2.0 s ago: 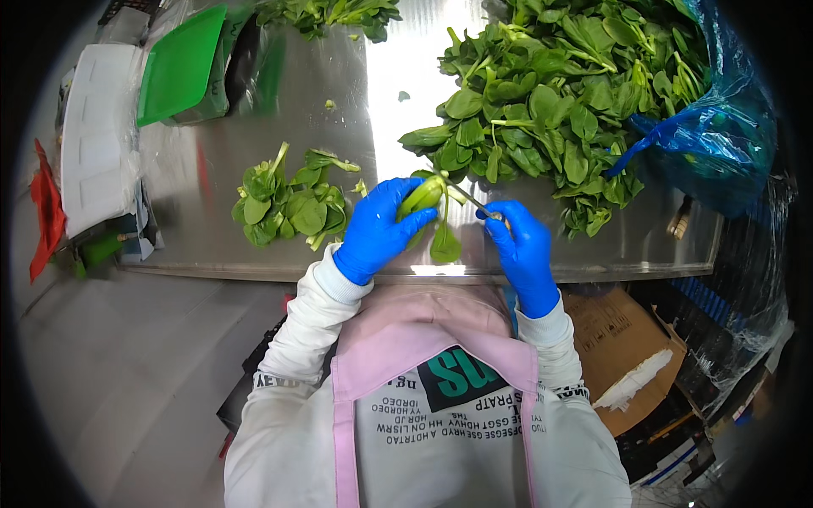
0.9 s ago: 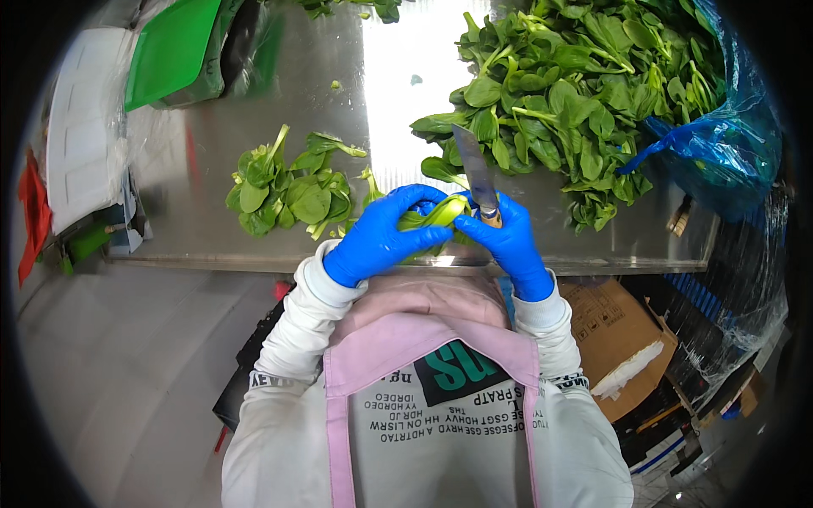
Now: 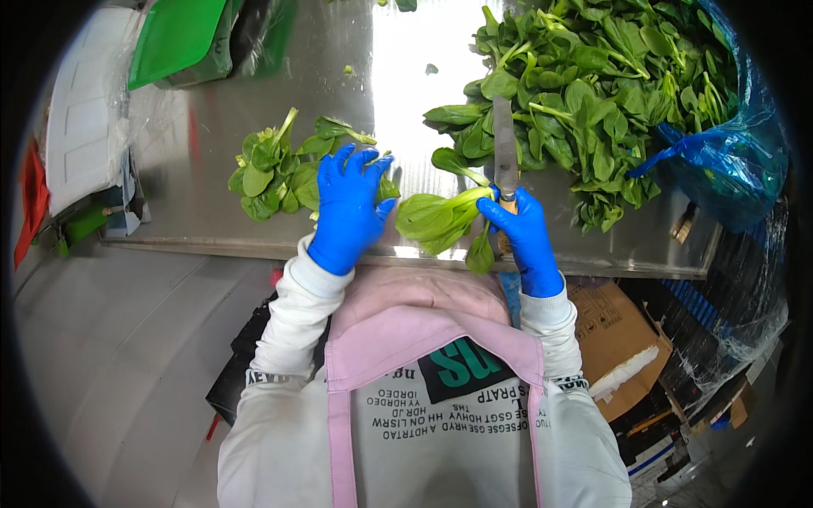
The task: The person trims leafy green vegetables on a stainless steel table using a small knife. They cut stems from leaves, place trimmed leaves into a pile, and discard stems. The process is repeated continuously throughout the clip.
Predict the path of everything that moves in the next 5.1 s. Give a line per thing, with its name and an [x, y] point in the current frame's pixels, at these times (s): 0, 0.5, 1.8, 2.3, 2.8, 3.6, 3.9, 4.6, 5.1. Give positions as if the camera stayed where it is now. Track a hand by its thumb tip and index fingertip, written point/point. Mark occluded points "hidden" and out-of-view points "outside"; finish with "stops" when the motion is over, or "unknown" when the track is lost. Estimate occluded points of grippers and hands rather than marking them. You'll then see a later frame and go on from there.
small knife with wooden handle: [506, 165] [550, 166] [480, 188] [458, 137] [494, 139] [501, 132] [525, 143] [488, 153] [460, 178]
bok choy head: [440, 217] [443, 142] [423, 225] [369, 176] hidden hidden hidden hidden hidden
small bok choy sprig: hidden hidden hidden hidden hidden [484, 147] [500, 188] [483, 205] [428, 189]
cut stem with leaf: [455, 164] [455, 164] [455, 164] [455, 164] [455, 164] [396, 200] hidden hidden hidden
loose green leaf: [480, 251] [488, 163] [508, 268] [499, 227] [449, 203] [403, 209] hidden hidden hidden
left hand: [388, 182]/[386, 155] [442, 151]/[438, 140] [434, 220]/[450, 200] [373, 138]/[376, 127] [416, 147]/[415, 132] [392, 192]/[393, 177] [438, 169]/[442, 143] [461, 187]/[465, 174] [448, 197]/[435, 179]
right hand: [480, 203]/[484, 195] [518, 181]/[516, 175] [481, 230]/[478, 222] [456, 179]/[460, 175] [478, 169]/[478, 160] [504, 158]/[514, 143] [496, 190]/[496, 192] [472, 217]/[468, 200] [473, 218]/[478, 201]

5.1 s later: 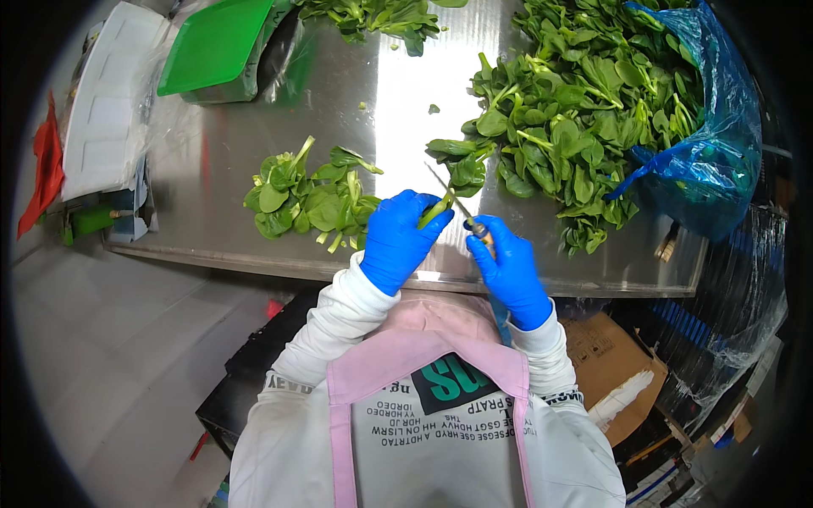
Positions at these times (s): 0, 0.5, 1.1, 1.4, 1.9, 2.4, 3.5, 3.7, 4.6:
small knife with wooden handle: [457, 203] [464, 211] [509, 208] [507, 216] [512, 203] [512, 176] [455, 204] [471, 205] [479, 181]
small bok choy sprig: [429, 213] [433, 217] [431, 166] hidden hidden hidden hidden hidden hidden
small bok choy sprig: [452, 149] [452, 149] [452, 149] [456, 142] [474, 149] [465, 211] [443, 215] [433, 209] [396, 204]
left hand: [447, 220]/[436, 204] [449, 218]/[441, 202] [414, 144]/[423, 147] [430, 115]/[444, 118] [477, 134]/[455, 117] [470, 223]/[467, 202] [448, 226]/[444, 208] [442, 216]/[440, 197] [402, 179]/[418, 181]
right hand: [469, 238]/[473, 224] [478, 225]/[485, 217] [506, 229]/[493, 224] [505, 237]/[490, 231] [509, 234]/[502, 228] [489, 215]/[498, 199] [469, 229]/[469, 227] [479, 224]/[471, 229] [475, 198]/[489, 179]

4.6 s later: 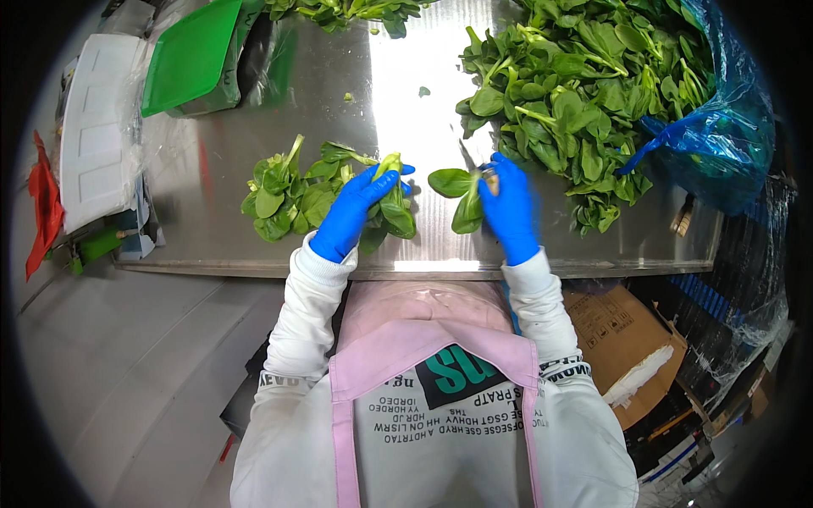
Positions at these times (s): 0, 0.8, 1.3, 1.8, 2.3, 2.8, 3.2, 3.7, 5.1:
small knife with wooden handle: [480, 163] [540, 182] [531, 170] [479, 178] [460, 205] [488, 180] [533, 205] [604, 195] [450, 215]
small bok choy sprig: hidden [526, 121] [487, 211] [457, 212] [432, 222] [413, 178] hidden hidden hidden
large bok choy head: hidden hidden [563, 117] [563, 117] [563, 117] [563, 117] [563, 117] [580, 119] [406, 245]
left hand: [394, 171]/[412, 171] [521, 124]/[524, 108] [490, 183]/[516, 167] [463, 199]/[467, 192] [438, 220]/[437, 210] [407, 141]/[417, 139] [555, 103]/[563, 89] [551, 105]/[559, 104] [412, 219]/[436, 210]
right hand: [478, 180]/[491, 160] [518, 214]/[525, 205] [491, 217]/[503, 202] [471, 224]/[480, 211] [469, 216]/[470, 211] [481, 210]/[477, 211] [522, 219]/[515, 215] [582, 214]/[580, 202] [473, 239]/[473, 223]

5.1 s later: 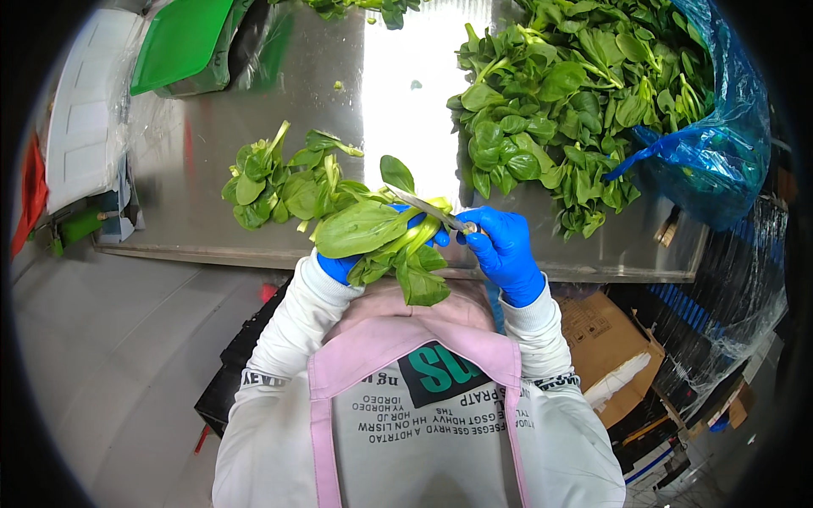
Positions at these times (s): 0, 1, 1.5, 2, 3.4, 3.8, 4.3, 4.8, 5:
small knife with wooden handle: [434, 211] [448, 190] [495, 167] [515, 185] [569, 192] [543, 173] [494, 191] [449, 205] [441, 204]
large bok choy head: [387, 239] [430, 267] [439, 213] hidden hidden hidden hidden hidden hidden
small bok choy sprig: hidden hidden hidden hidden [483, 202] [463, 222] [433, 224] [434, 238] [428, 235]
small bok choy sprig: hidden hidden hidden hidden [508, 176] [489, 214] [433, 179] stops
cut stem with leaf: [368, 225] [422, 166] [422, 166] [405, 186] hidden hidden hidden hidden hidden
left hand: [395, 213]/[420, 205] [426, 215]/[427, 216] [438, 209]/[426, 184] [406, 207]/[412, 192] [493, 194]/[488, 179] [466, 211]/[460, 194] [435, 208]/[430, 192] [443, 225]/[437, 207] [436, 224]/[429, 207]
right hand: [456, 237]/[457, 221] [451, 240]/[452, 227] [477, 199]/[473, 193] [497, 207]/[491, 200] [511, 209]/[526, 194] [504, 206]/[517, 182] [488, 214]/[504, 194] [454, 227]/[465, 218] [448, 221]/[457, 213]

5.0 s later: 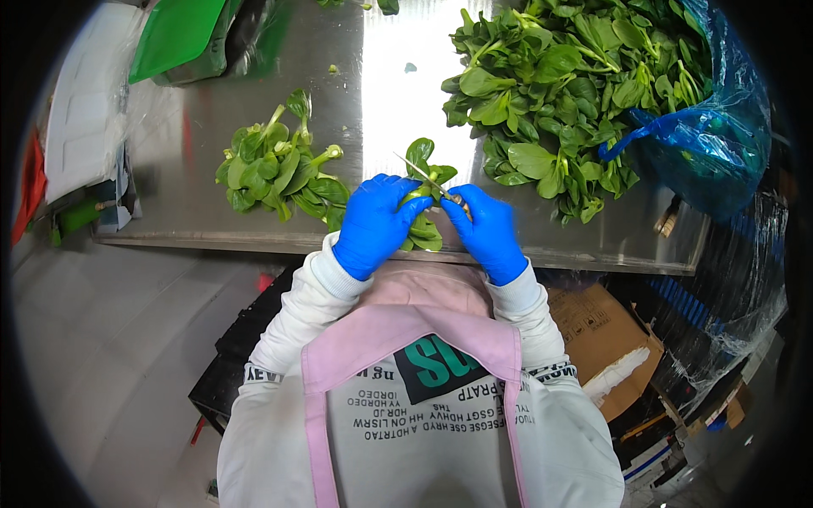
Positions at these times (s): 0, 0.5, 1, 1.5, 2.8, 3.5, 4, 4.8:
small knife with wooden handle: [434, 185] [473, 148] [490, 156] [464, 152] [467, 155] [502, 170] [532, 176] [465, 178]
small bok choy sprig: [420, 216] [414, 176] hidden hidden hidden hidden hidden hidden
small bok choy sprig: [426, 161] [426, 161] [425, 179] [415, 150] [412, 159] hidden hidden hidden
bok choy head: hidden hidden hidden hidden hidden [478, 88] [496, 75] [431, 211]
cut stem with leaf: hidden hidden hidden hidden [435, 184] [424, 200] [397, 189] [350, 169]
left hand: [428, 204]/[422, 187] [397, 140]/[405, 130] [419, 191]/[410, 164] [418, 172]/[428, 176] [420, 163]/[423, 149] [432, 183]/[427, 179] [493, 91]/[493, 81] [446, 197]/[451, 187]
right hand: [441, 203]/[451, 195] [475, 178]/[468, 180] [484, 188]/[482, 188] [438, 188]/[450, 180] [474, 182]/[464, 193] [509, 181]/[483, 195] [538, 192]/[511, 199] [477, 206]/[483, 195]

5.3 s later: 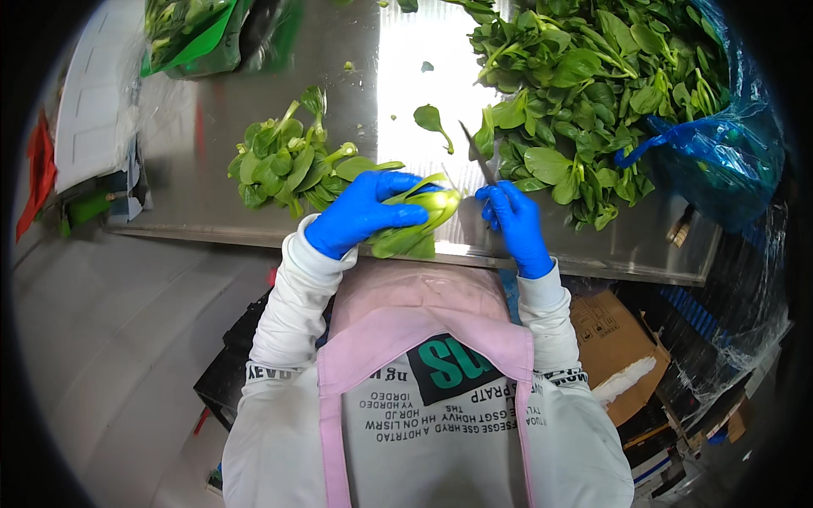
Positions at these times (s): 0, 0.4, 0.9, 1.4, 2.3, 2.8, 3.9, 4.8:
small knife with wooden handle: [480, 163] [504, 156] [544, 158] [527, 117] [520, 176] [491, 158] [484, 149] [517, 174]
bok choy head: [417, 218] [442, 209] hidden hidden hidden hidden hidden hidden
small bok choy sprig: [509, 113] [509, 113] [509, 113] [509, 113] [462, 200] [450, 192] [448, 206] hidden
small loose green leaf: [431, 122] [431, 122] [431, 122] [368, 154] hidden hidden hidden hidden
left hand: [425, 218]/[439, 193] [402, 170]/[402, 156] [432, 52]/[444, 49] [385, 161]/[377, 150] [462, 154]/[491, 164] [453, 177]/[450, 175] [460, 194]/[460, 183] [487, 74]/[474, 68]
right hand: [482, 192]/[480, 191] [473, 188]/[477, 181] [516, 173]/[514, 165] [522, 144]/[542, 118] [488, 207]/[492, 193] [496, 194]/[489, 187] [472, 191]/[471, 184] [510, 201]/[512, 187]

